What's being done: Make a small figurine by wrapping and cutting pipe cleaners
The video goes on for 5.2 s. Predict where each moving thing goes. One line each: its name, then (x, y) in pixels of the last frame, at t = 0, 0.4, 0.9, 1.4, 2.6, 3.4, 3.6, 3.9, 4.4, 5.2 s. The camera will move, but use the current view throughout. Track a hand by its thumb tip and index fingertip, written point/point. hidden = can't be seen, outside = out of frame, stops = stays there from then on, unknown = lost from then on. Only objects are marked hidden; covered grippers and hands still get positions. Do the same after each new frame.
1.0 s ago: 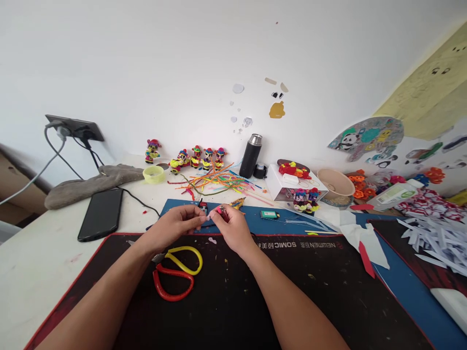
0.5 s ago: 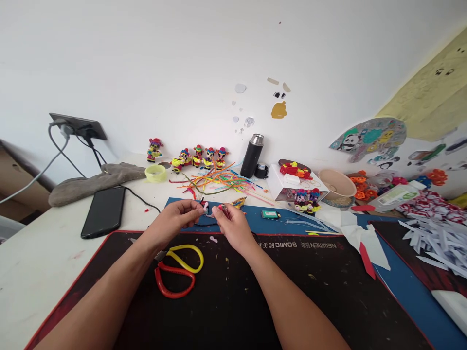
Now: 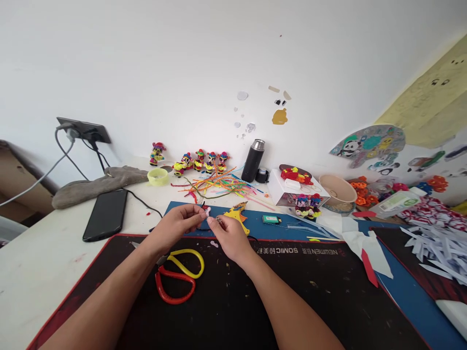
pink nail clippers: (220, 222) (217, 225) (215, 227) (215, 226) (216, 227) (215, 227) (214, 227) (214, 229) (221, 217) (228, 213)
right hand: (208, 217)/(220, 233) (207, 223)/(216, 236) (207, 226)/(214, 237) (208, 226)/(212, 238) (209, 228)/(212, 238) (208, 228)/(211, 237) (208, 228)/(211, 238) (207, 230)/(211, 239) (213, 215)/(220, 227) (217, 211)/(218, 218)

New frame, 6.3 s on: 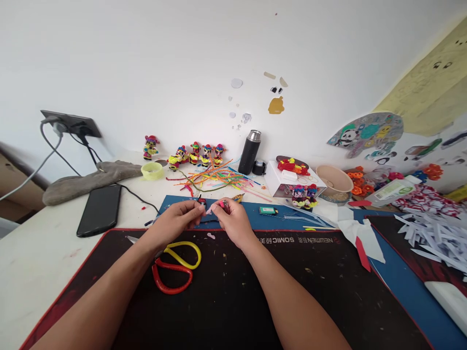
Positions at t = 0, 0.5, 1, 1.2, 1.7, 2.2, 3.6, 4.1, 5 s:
pink nail clippers: (224, 206) (220, 207) (219, 208) (219, 207) (223, 204) (222, 206) (215, 212) (217, 211) (219, 208)
small pale pink pipe cleaner piece: (208, 211) (206, 213) (207, 209) (206, 206) (195, 238) (202, 237) (199, 208) (201, 207) (205, 210)
left hand: (210, 207)/(202, 219) (210, 214)/(206, 207) (209, 210)/(204, 211) (208, 207)/(204, 209) (201, 201)/(196, 202) (203, 235)/(201, 233) (204, 202)/(198, 209) (209, 208)/(203, 210) (210, 211)/(206, 217)
right hand: (210, 205)/(213, 210) (207, 206)/(214, 213) (206, 205)/(214, 215) (207, 204)/(215, 214) (212, 199)/(216, 208) (209, 202)/(212, 211) (203, 211)/(205, 217) (205, 209)/(207, 215) (207, 207)/(208, 210)

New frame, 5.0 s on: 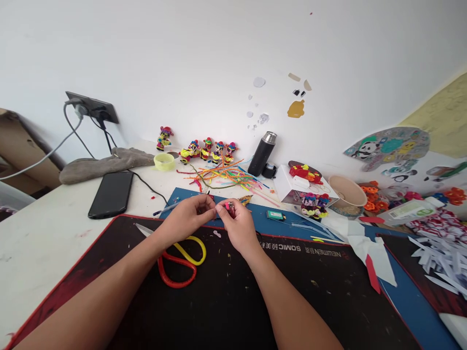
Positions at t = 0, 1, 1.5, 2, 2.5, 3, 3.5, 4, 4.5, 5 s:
pink nail clippers: (229, 207) (232, 205) (231, 205) (230, 206) (230, 206) (227, 209) (222, 215) (220, 218) (219, 219) (216, 217)
left hand: (221, 209)/(215, 214) (221, 205)/(213, 217) (222, 205)/(213, 217) (219, 202)/(211, 214) (219, 202)/(211, 214) (217, 199)/(207, 209) (215, 196)/(205, 207) (218, 201)/(209, 210) (216, 200)/(209, 209) (215, 197)/(204, 208)

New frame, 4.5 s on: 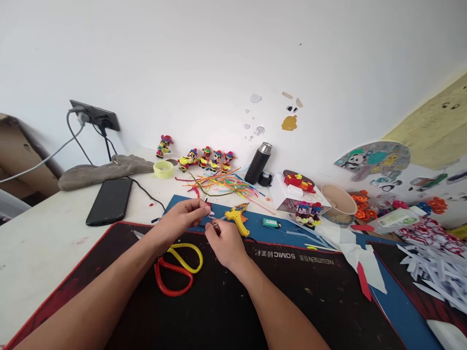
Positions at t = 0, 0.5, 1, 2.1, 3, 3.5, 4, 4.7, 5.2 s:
right hand: (206, 223)/(215, 237) (202, 224)/(207, 232) (203, 222)/(203, 233) (207, 223)/(215, 237) (208, 223)/(215, 236) (208, 223)/(215, 236) (208, 223)/(215, 236) (209, 223)/(215, 235) (209, 219)/(216, 232)

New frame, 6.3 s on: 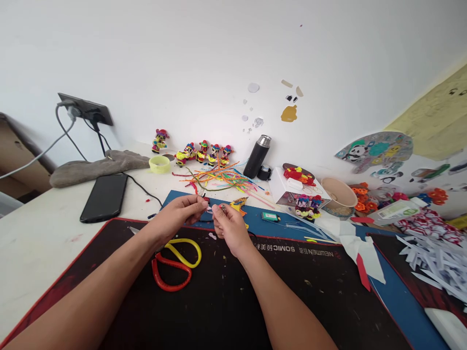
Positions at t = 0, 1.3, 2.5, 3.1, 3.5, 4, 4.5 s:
pink nail clippers: (222, 209) (223, 209) (222, 209) (222, 210) (230, 222) (285, 219) (267, 229)
right hand: (213, 204)/(216, 218) (213, 204)/(214, 214) (211, 206)/(211, 215) (211, 206)/(210, 215) (217, 219)/(216, 230) (274, 214)/(272, 223) (266, 239)/(263, 235)

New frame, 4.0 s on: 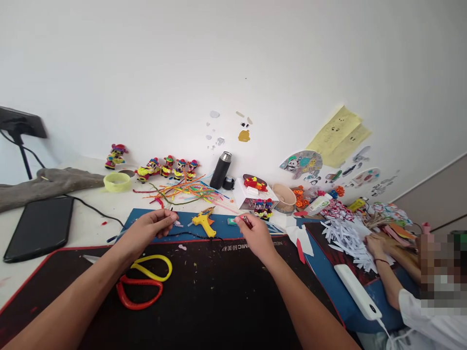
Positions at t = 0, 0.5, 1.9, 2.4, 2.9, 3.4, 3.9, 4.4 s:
pink nail clippers: (246, 221) (233, 233) (240, 231) stops
left hand: (183, 216)/(175, 224) (187, 219)/(177, 227) (162, 226)/(158, 228) (164, 220)/(160, 220) (168, 214)/(163, 216) (183, 208)/(176, 217) (180, 209)/(175, 218) (182, 213)/(176, 219)
right hand: (235, 217)/(235, 225) (232, 240)/(229, 237) (221, 238)/(225, 240) (218, 234)/(223, 236) (219, 231)/(223, 233) (226, 233)/(226, 237) (187, 239)/(188, 235) (187, 240)/(186, 239)

